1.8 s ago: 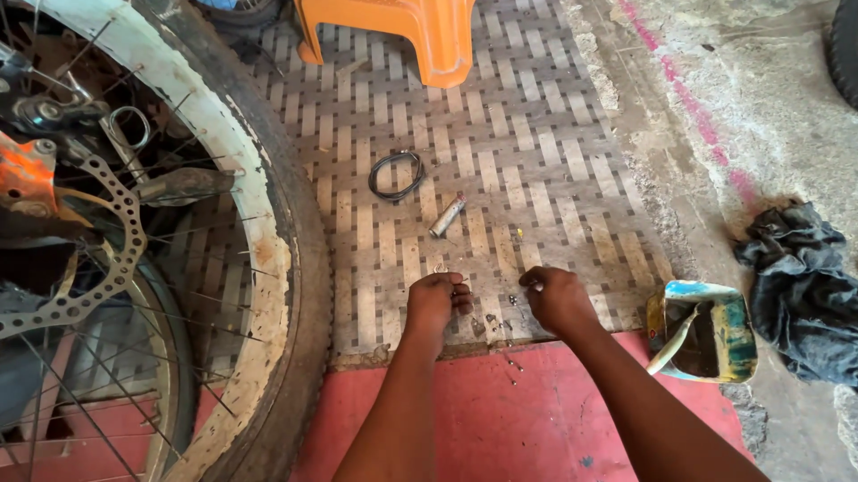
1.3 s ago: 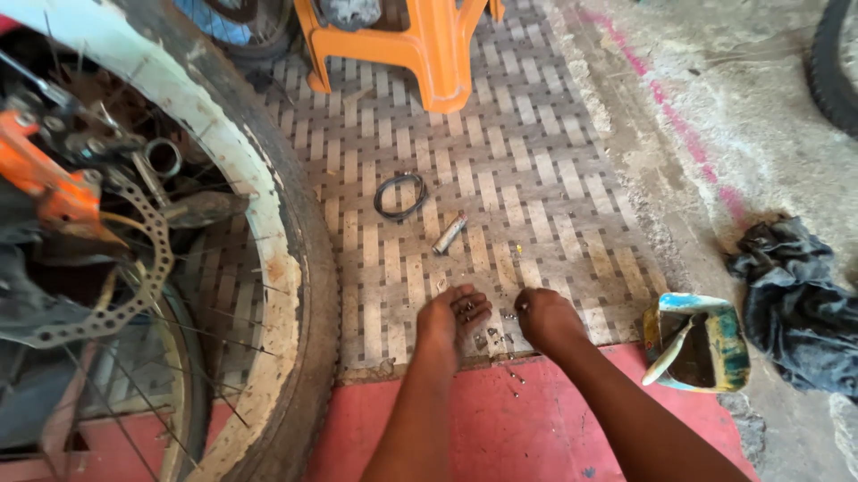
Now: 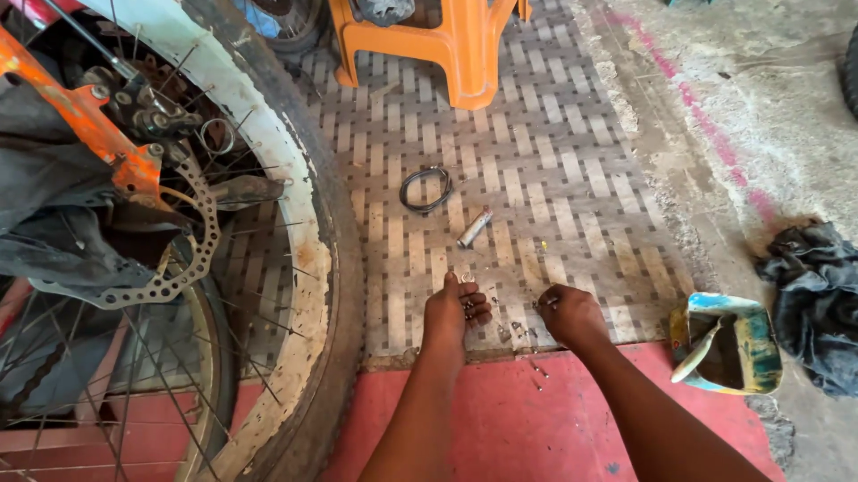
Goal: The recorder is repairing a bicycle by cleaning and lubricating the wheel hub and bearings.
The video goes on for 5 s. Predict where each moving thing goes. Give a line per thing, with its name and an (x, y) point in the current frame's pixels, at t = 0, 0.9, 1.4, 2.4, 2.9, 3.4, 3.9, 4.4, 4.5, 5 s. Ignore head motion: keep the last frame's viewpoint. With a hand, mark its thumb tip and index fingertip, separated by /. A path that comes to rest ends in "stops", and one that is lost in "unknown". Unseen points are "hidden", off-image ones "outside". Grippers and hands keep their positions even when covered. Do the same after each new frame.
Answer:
small steel ball bearings: (469, 307) (477, 307) (472, 301) (469, 303) (453, 313) (460, 311) (474, 304) (477, 314) stops
left hand: (448, 276)/(475, 289) (454, 274)/(486, 290) (448, 274)/(481, 285) (440, 276)/(476, 285) (423, 284)/(458, 295) (428, 281)/(464, 293) (437, 274)/(481, 284) (442, 282)/(485, 295) (443, 285)/(485, 298) (447, 289)/(485, 302)
right hand: (539, 307)/(544, 303) (535, 301)/(529, 301) (510, 270)/(505, 263) (498, 306)/(500, 298) (492, 307)/(494, 293) (525, 302)/(523, 297) (497, 273)/(496, 262) (526, 329)/(523, 318) (525, 336)/(522, 329) (521, 304)/(519, 297)

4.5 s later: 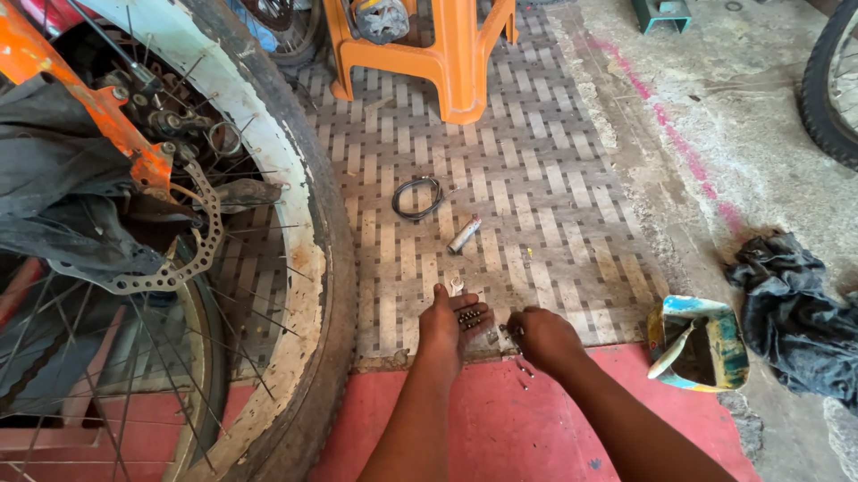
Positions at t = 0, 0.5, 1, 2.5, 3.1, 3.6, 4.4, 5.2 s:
small steel ball bearings: (468, 319) (470, 320) (464, 330) (474, 333) (480, 331) (483, 327) (484, 324) (493, 307)
left hand: (435, 286)/(475, 299) (438, 290)/(475, 303) (434, 299)/(469, 313) (448, 301)/(481, 319) (454, 295)/(490, 314) (455, 292)/(491, 313) (454, 287)/(494, 306) (462, 279)/(498, 295)
right hand: (513, 337)/(511, 330) (510, 306)/(507, 300) (505, 319)/(509, 316) (518, 344)/(518, 344) (526, 376)/(528, 365) (510, 313)/(504, 305) (505, 300)/(504, 304) (524, 284)/(518, 277)

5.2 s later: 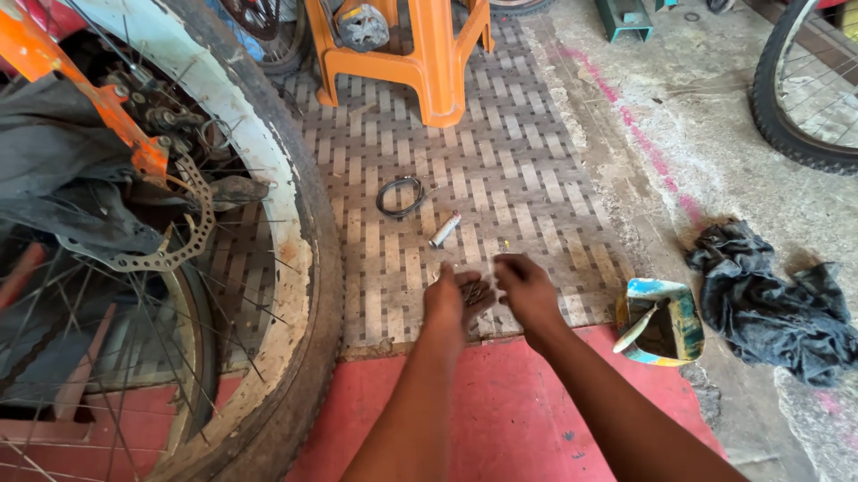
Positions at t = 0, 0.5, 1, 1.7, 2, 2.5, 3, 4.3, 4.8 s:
small steel ball bearings: (473, 292) (523, 260) (574, 228) (551, 223) (538, 215) (494, 230) (493, 234) (581, 253) (583, 258)
cut-open blue and yellow plastic container: (661, 323) (661, 323) (661, 323) (661, 323) (661, 323) (565, 298) (560, 285) (609, 308) (609, 308)
dirty cream toothbrush: (637, 328) (637, 328) (637, 328) (637, 328) (637, 328) (637, 328) (555, 319) (660, 177) (702, 247)
left hand: (442, 267)/(478, 280) (520, 231)/(523, 232) (475, 246)/(483, 254) (520, 201)/(560, 187) (519, 175)/(551, 154) (478, 190)/(498, 172) (458, 195)/(504, 175) (518, 211)/(586, 188) (515, 218)/(591, 186)
right hand: (500, 267)/(494, 261) (544, 252)/(528, 251) (605, 203)/(571, 208) (649, 147)/(584, 152) (673, 267)/(684, 279) (592, 317)/(599, 316) (537, 314)/(553, 296) (697, 215)/(686, 224) (663, 285)/(642, 251)

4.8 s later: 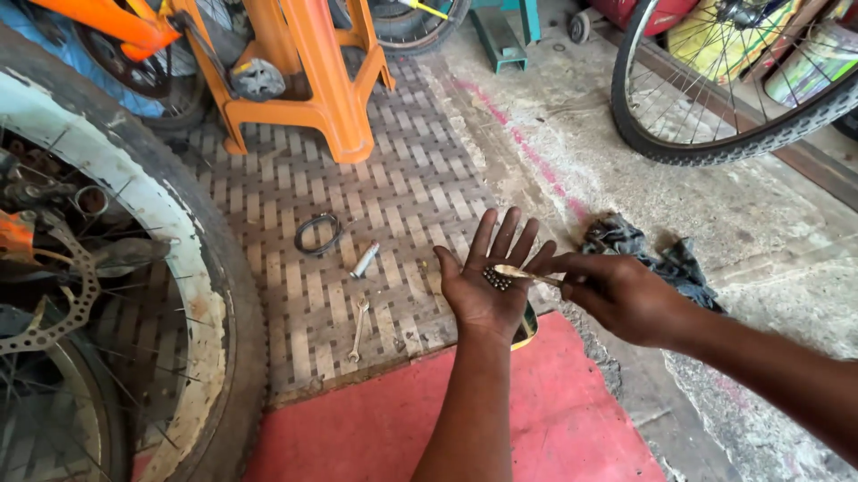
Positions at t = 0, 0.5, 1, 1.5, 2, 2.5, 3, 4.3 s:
small steel ball bearings: (497, 277) (509, 283) (503, 269) hidden hidden hidden (476, 259) (470, 247)
dirty cream toothbrush: (534, 276) (579, 297) (567, 270) (629, 262) (698, 263) (653, 255) (598, 207) (519, 195)
left hand: (432, 247)/(495, 211) (440, 247)/(510, 207) (460, 236)/(511, 206) (562, 339)/(560, 357) (577, 431)/(563, 417) (592, 373)/(585, 382) (444, 230)/(480, 208) (455, 214)/(476, 195)
right hand: (563, 294)/(542, 266) (564, 297)/(546, 275) (561, 283)/(541, 255) (568, 271)/(555, 262) (577, 272)/(566, 264) (579, 269)/(565, 261) (565, 239)/(552, 227) (538, 234)/(519, 211)

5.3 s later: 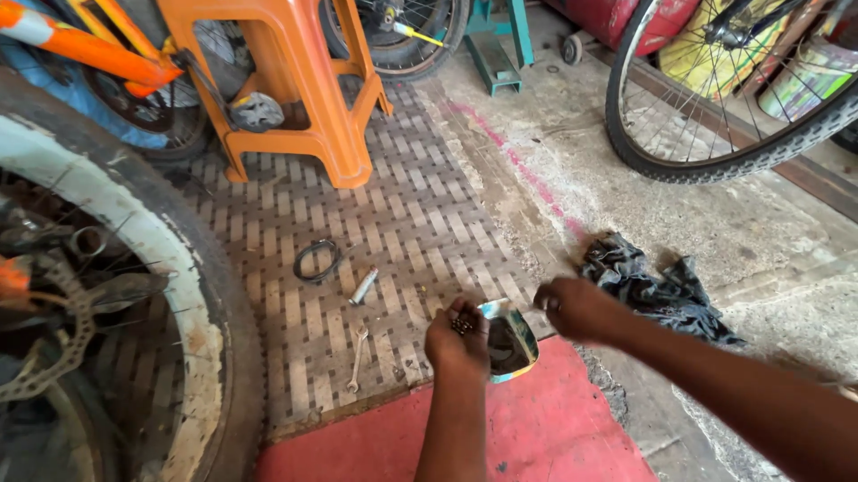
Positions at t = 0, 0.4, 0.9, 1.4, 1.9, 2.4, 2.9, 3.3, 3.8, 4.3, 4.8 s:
small steel ball bearings: (463, 324) (466, 316) (468, 309) (481, 307) (487, 299) (486, 300) (475, 290) (481, 297) (481, 290) (484, 297) (478, 291)
dirty cream toothbrush: hidden hidden (537, 281) (507, 305) (521, 269) (514, 286) (512, 288) (511, 297) (507, 289) (507, 288) (514, 285)
left hand: (445, 309)/(459, 304) (434, 287)/(473, 264) (434, 275)/(467, 247) (422, 277)/(478, 237) (471, 268)/(482, 238) (438, 269)/(482, 230) (436, 263)/(478, 229) (444, 263)/(480, 233) (436, 264)/(473, 233) (449, 258)/(488, 228) (450, 258)/(486, 229)
right hand: (548, 303)/(538, 299) (528, 345)/(520, 341) (566, 291)/(557, 283) (546, 316)/(530, 301) (558, 287)/(539, 264) (558, 299)/(534, 275) (551, 302)/(539, 284) (547, 311)/(533, 297) (545, 304)/(535, 289) (542, 301)/(527, 276) (550, 300)/(537, 278)

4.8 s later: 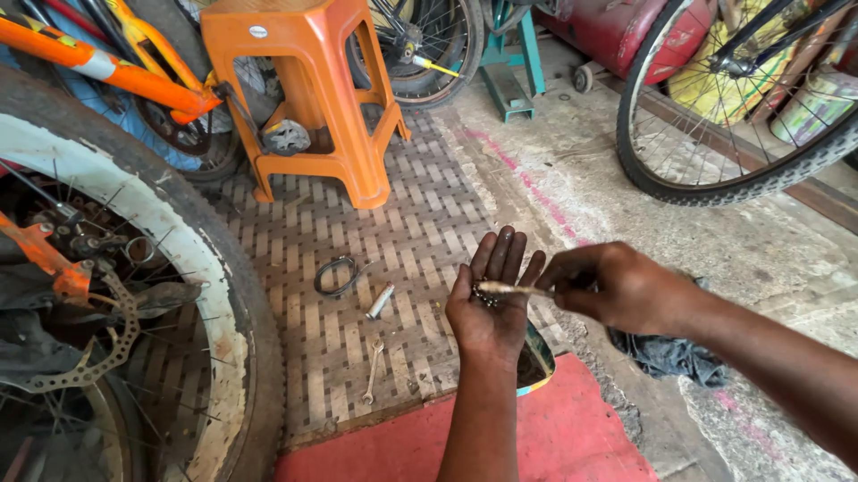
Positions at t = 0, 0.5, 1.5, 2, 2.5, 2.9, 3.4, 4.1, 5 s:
small steel ball bearings: (485, 296) (483, 291) hidden hidden (482, 291) (468, 277) (482, 281) stops
dirty cream toothbrush: (519, 289) (507, 300) (503, 294) (501, 291) (497, 287) (506, 271) (503, 279) (506, 269) (511, 263)
left hand: (459, 265)/(493, 238) (443, 269)/(485, 242) (444, 263)/(483, 241) (449, 259)/(481, 241) (443, 260)/(473, 245) (438, 253)/(470, 221) (446, 255)/(481, 227) (444, 256)/(484, 227) (451, 256)/(486, 231)
right hand: (552, 302)/(540, 283) (541, 318)/(533, 303) (538, 310)/(529, 298) (538, 302)/(524, 296) (530, 303)/(518, 294) (538, 289)/(529, 274) (535, 298)/(527, 287) (544, 283)/(534, 276) (542, 283)/(533, 270)

